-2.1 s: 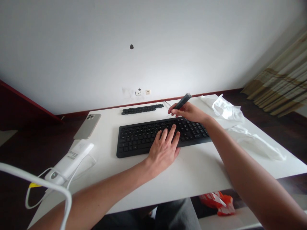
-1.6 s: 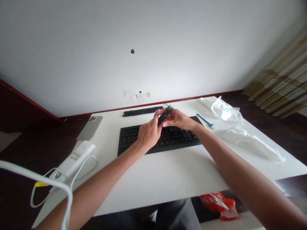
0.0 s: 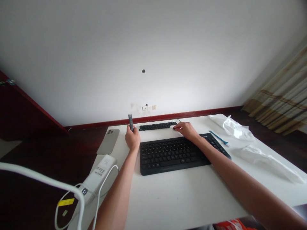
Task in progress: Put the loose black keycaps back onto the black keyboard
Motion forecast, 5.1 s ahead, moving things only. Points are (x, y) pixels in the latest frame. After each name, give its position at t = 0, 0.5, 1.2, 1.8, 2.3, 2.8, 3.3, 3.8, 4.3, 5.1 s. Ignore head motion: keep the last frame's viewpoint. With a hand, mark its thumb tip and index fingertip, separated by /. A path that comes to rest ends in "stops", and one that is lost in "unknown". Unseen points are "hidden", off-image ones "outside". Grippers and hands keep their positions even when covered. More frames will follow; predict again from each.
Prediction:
black keycap puller: (131, 124) (131, 124) (132, 123) (133, 123) (174, 135) (198, 122) (204, 123) (205, 126) (206, 127) (206, 129)
left hand: (134, 128)/(134, 127) (134, 128)/(135, 127) (135, 128)/(135, 127) (135, 128)/(136, 127) (168, 139)/(168, 133) (174, 142)/(171, 140) (207, 170)/(201, 149) (204, 168)/(201, 149) stops
right hand: (176, 128)/(173, 129) (174, 127)/(171, 127) (174, 128)/(172, 130) (188, 128)/(186, 129) (180, 141)/(173, 131) (198, 119)/(195, 121) (202, 121)/(202, 120) (200, 120)/(198, 119) (202, 118)/(203, 124) (201, 121)/(204, 126)

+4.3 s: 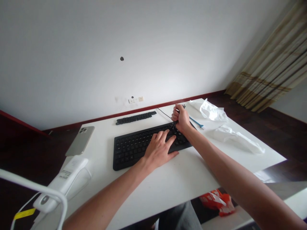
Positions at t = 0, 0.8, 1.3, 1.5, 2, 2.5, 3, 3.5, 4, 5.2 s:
black keycap puller: (179, 113) (180, 115) (174, 115) (173, 117) (175, 118) (169, 117) (179, 119) (189, 133) (178, 118) (188, 116)
right hand: (175, 104)/(177, 110) (175, 107)/(178, 112) (165, 118)/(169, 125) (165, 120)/(173, 125) (165, 121)/(174, 126) (162, 119)/(167, 125) (170, 120)/(171, 128) (176, 128)/(174, 134) (170, 123)/(170, 129) (177, 115)/(178, 121)

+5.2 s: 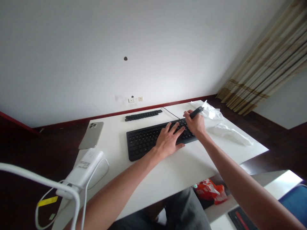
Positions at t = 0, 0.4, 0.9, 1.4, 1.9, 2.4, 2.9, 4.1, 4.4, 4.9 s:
black keycap puller: (195, 114) (179, 115) (159, 107) (115, 103) (108, 107) (111, 106) (111, 106) (113, 106) stops
black keycap: hidden hidden (177, 126) (177, 127) (162, 111) (160, 114) stops
left hand: (184, 142)/(183, 127) (175, 127)/(170, 112) (158, 115)/(157, 113) (121, 108)/(121, 108) (113, 112)/(114, 112) (115, 111)/(116, 112) (116, 111)/(117, 112) stops
right hand: (185, 112)/(184, 118) (169, 116)/(171, 125) (177, 127)/(177, 126) (177, 128)/(177, 127) (164, 112)/(164, 112) (161, 115)/(162, 115) (162, 115)/(162, 115) (162, 114)/(162, 115) (162, 114)/(161, 115) (162, 112)/(161, 111)

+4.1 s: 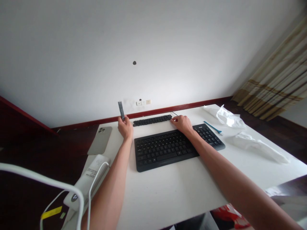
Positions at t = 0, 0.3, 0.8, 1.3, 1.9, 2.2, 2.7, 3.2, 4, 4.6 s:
black keycap puller: (121, 111) (122, 111) (122, 111) (129, 109) (152, 125) (148, 131) (151, 128) (152, 128) (157, 127) (154, 132)
left hand: (125, 116)/(126, 117) (126, 116)/(127, 117) (126, 116)/(127, 117) (131, 115)/(131, 117) (147, 131)/(147, 131) (147, 138)/(143, 140) (144, 135)/(143, 143) (143, 134)/(141, 141) (134, 130)/(138, 142) (141, 137)/(140, 151)
right hand: (172, 120)/(171, 120) (172, 120)/(171, 120) (173, 117)/(171, 117) (168, 118)/(167, 118) (158, 123)/(158, 127) (152, 129)/(149, 126) (154, 128)/(151, 126) (153, 128)/(151, 126) (157, 123)/(157, 126) (150, 136)/(153, 136)

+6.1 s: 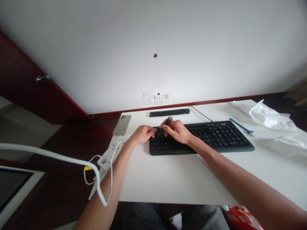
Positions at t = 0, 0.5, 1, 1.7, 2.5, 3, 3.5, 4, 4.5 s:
black keycap puller: (166, 123) (166, 126) (164, 125) (162, 122) (161, 121) (160, 124) (162, 124) (164, 124) (166, 125)
left hand: (157, 129)/(154, 138) (158, 130)/(155, 138) (157, 128)/(157, 129) (158, 128)/(160, 126) (157, 127)/(160, 130) (158, 127)/(160, 131) (157, 129)/(161, 128) stops
right hand: (163, 126)/(163, 132) (159, 132)/(161, 136) (158, 135)/(160, 133) (156, 130)/(160, 131) (156, 128)/(161, 132) (155, 133)/(159, 133) unknown

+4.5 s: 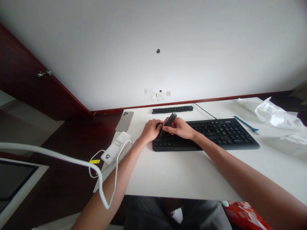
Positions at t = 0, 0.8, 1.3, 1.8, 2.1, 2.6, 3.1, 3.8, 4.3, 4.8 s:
black keycap puller: (169, 121) (158, 120) (157, 120) (158, 118) (159, 122) (161, 120) (166, 124) (162, 120) (167, 126) (163, 123)
left hand: (160, 125)/(164, 125) (159, 124)/(162, 127) (157, 126)/(161, 128) (157, 129)/(160, 127) (151, 133)/(155, 129) (155, 138)/(157, 135) (155, 137)/(157, 134) (155, 138)/(157, 135) (157, 138)/(158, 134) (158, 137)/(159, 134)
right hand: (164, 129)/(164, 128) (158, 131)/(158, 132) (157, 130)/(157, 131) (157, 128)/(160, 132) (158, 132)/(157, 133) (159, 132)/(159, 133) (161, 136)/(159, 134) (160, 133)/(159, 133) (161, 136)/(157, 134) (159, 133)/(157, 133)

